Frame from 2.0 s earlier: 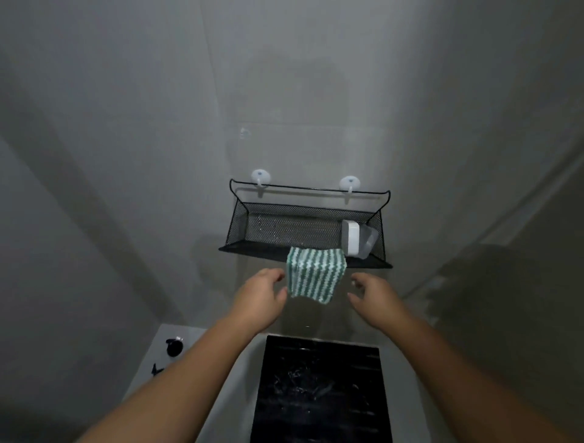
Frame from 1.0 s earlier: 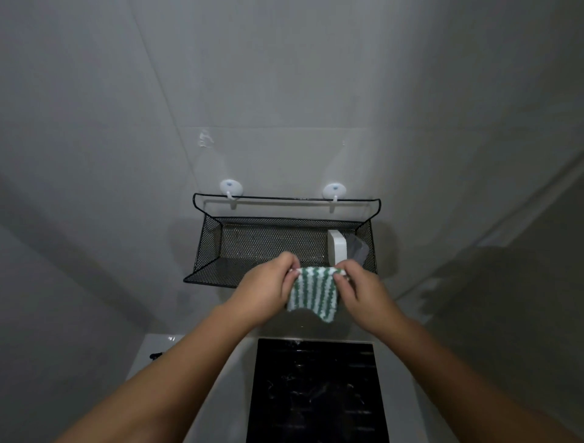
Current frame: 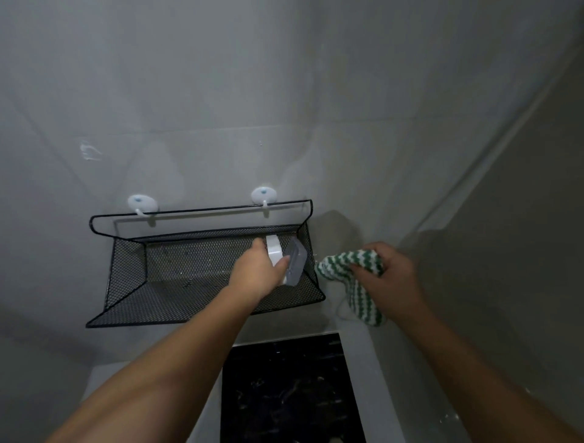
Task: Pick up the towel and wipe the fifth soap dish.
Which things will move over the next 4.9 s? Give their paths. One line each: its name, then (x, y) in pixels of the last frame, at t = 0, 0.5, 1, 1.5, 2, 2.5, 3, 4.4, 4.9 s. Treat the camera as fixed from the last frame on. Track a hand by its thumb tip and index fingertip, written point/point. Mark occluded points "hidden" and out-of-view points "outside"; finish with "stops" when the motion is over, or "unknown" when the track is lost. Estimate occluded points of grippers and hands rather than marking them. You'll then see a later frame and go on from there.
green and white striped towel: (356, 279) (355, 271) (337, 246) (230, 245) (218, 246) (230, 267) (242, 229) (213, 241) (236, 234)
white soap dish with clear hinged lid: (285, 258) (292, 254) (274, 257) (224, 256) (205, 249) (202, 242) (213, 229) (190, 228) (214, 216)
left hand: (286, 254)/(263, 248) (308, 267)/(280, 237) (274, 274)/(262, 249) (232, 275)/(215, 258) (197, 270)/(191, 244) (169, 264)/(159, 239) (189, 224)/(190, 236) (149, 199)/(172, 214) (177, 219)/(192, 227)
right hand: (352, 267)/(359, 264) (350, 257)/(354, 254) (338, 234)/(343, 232) (245, 263)/(222, 233) (214, 259)/(192, 219) (223, 239)/(212, 212) (219, 202)/(203, 183) (190, 206)/(181, 210) (223, 202)/(233, 188)

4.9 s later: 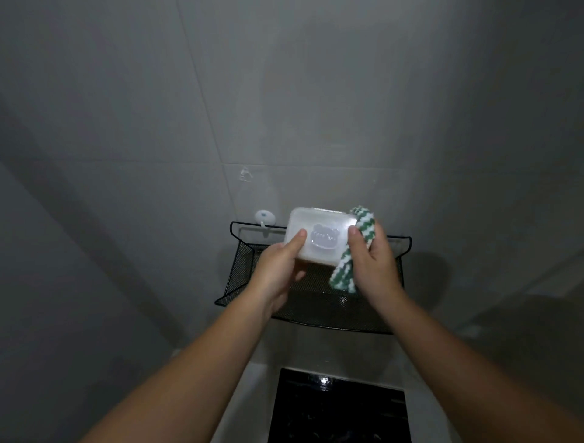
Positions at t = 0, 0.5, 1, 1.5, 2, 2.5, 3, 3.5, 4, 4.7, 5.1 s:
green and white striped towel: (351, 253) (337, 269) (340, 252) (335, 284) (346, 266) (343, 268) (347, 303) (360, 250) (368, 244) (358, 236) (338, 255)
white soap dish with clear hinged lid: (321, 237) (309, 245) (321, 253) (308, 244) (316, 251) (317, 246) (314, 245) (330, 255) (326, 255) (332, 262) (320, 260)
left hand: (304, 233)/(312, 241) (312, 223)/(312, 229) (333, 229)/(324, 225) (307, 215)/(314, 224) (319, 220)/(326, 227) (319, 213)/(323, 221) (312, 216)/(320, 225) (321, 218)/(332, 232) (320, 229)/(329, 236) (308, 233)/(325, 237) (303, 230)/(322, 235)
right hand: (348, 225)/(350, 216) (327, 268)/(339, 229) (334, 237)/(320, 234) (325, 268)/(314, 244) (346, 244)/(338, 237) (330, 265)/(324, 225) (343, 289)/(327, 268) (345, 245)/(348, 217) (361, 242)/(365, 211) (355, 243)/(348, 215) (321, 277)/(325, 232)

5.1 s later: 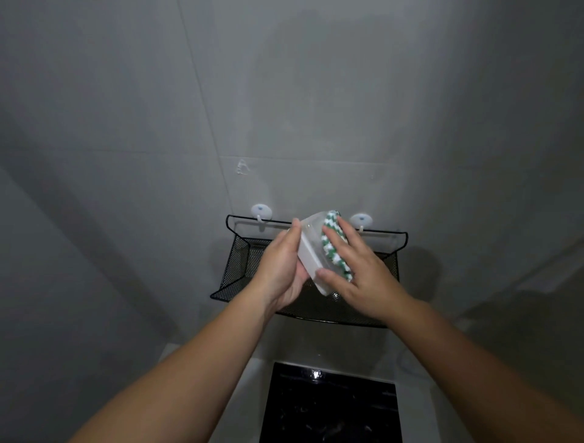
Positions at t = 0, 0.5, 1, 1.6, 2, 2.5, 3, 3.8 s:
green and white striped towel: (335, 247) (354, 244) (369, 243) (378, 237) (305, 263) (314, 272) (313, 278) (319, 271)
white soap dish with clear hinged lid: (317, 252) (325, 265) (324, 272) (312, 252) (321, 246) (323, 246) (317, 251) (317, 256)
left hand: (300, 222)/(318, 228) (304, 250)/(316, 238) (289, 280)/(310, 260) (279, 246)/(291, 244) (295, 251)/(300, 243) (294, 247)/(307, 251) (283, 251)/(294, 263) (284, 257)/(297, 264)
right hand: (318, 269)/(322, 224) (339, 256)/(328, 224) (365, 214)/(352, 223) (384, 211)/(377, 209) (296, 281)/(300, 255) (328, 297)/(304, 275) (336, 306)/(310, 292) (331, 292)/(316, 286)

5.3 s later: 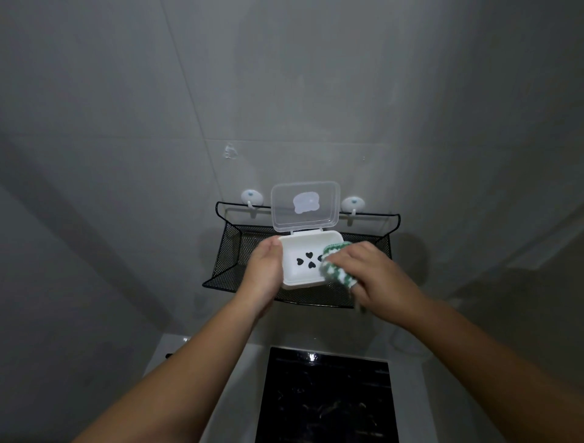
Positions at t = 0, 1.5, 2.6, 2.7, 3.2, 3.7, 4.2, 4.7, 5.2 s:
green and white striped towel: (336, 264) (357, 276) (299, 244) (300, 246) (322, 257) (331, 235) (324, 232) (338, 244) (318, 257)
white soap dish with clear hinged lid: (308, 236) (299, 257) (315, 272) (316, 272) (322, 273) (328, 278) (330, 274) stops
left hand: (277, 241)/(294, 242) (256, 217)/(276, 225) (280, 224)/(300, 228) (280, 223)/(300, 231) (282, 222)/(301, 231) (296, 221)/(316, 235) (288, 225)/(305, 233) (290, 225)/(305, 230) (294, 224)/(311, 229)
right hand: (350, 278)/(328, 257) (352, 252)/(339, 247) (307, 271)/(283, 252) (311, 271)/(285, 256) (340, 266)/(311, 264) (346, 252)/(328, 241) (345, 249)/(329, 232) (353, 255)/(334, 247) (335, 260)/(313, 257)

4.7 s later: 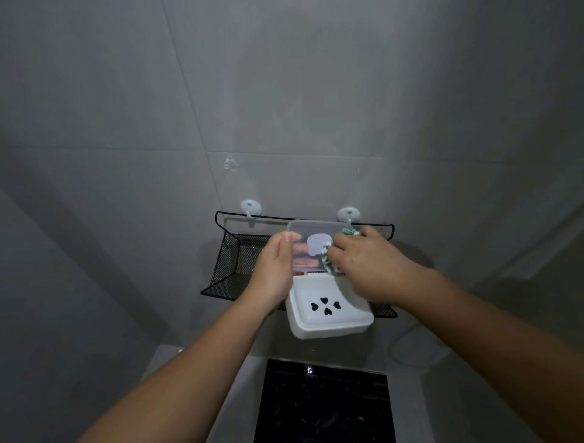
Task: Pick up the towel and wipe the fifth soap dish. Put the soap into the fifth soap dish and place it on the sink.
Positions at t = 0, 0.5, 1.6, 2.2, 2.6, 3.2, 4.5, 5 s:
green and white striped towel: (332, 252) (313, 264) (345, 248) (311, 301) (308, 310) (307, 324) hidden hidden
white soap dish with clear hinged lid: (326, 279) (330, 281) (261, 278) (249, 290) (252, 291) (231, 290) hidden hidden
left hand: (286, 233)/(301, 238) (290, 233)/(307, 238) (219, 238)/(238, 243) (208, 252)/(228, 257) (216, 252)/(234, 257) (185, 249)/(207, 254) unknown
right hand: (347, 263)/(329, 255) (330, 268)/(309, 265) (358, 230)/(344, 220) (319, 314)/(313, 303) (316, 311)/(317, 296) (255, 263)/(252, 266) unknown

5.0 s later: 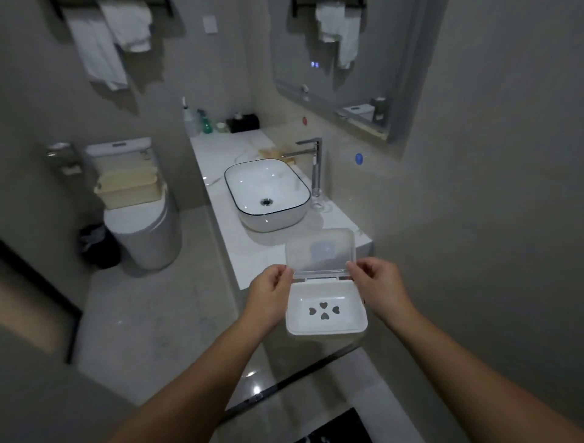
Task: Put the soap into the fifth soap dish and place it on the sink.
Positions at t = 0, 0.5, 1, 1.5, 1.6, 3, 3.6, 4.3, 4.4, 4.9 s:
white soap dish with clear hinged lid: (324, 282) (253, 251) (185, 258) (122, 231) (119, 222) (91, 169) (110, 171) (126, 211) stops
left hand: (288, 267)/(294, 271) (220, 252)/(229, 260) (152, 267)/(157, 283) (92, 236)/(97, 244) (90, 227)/(95, 234) (76, 172)/(78, 175) (97, 172)/(98, 174) (114, 212)/(116, 215) stops
right hand: (347, 265)/(349, 281) (268, 230)/(269, 241) (195, 236)/(201, 246) (137, 213)/(139, 221) (133, 206)/(134, 214) (102, 162)/(101, 166) (121, 167)/(123, 169) (134, 205)/(134, 209) stops

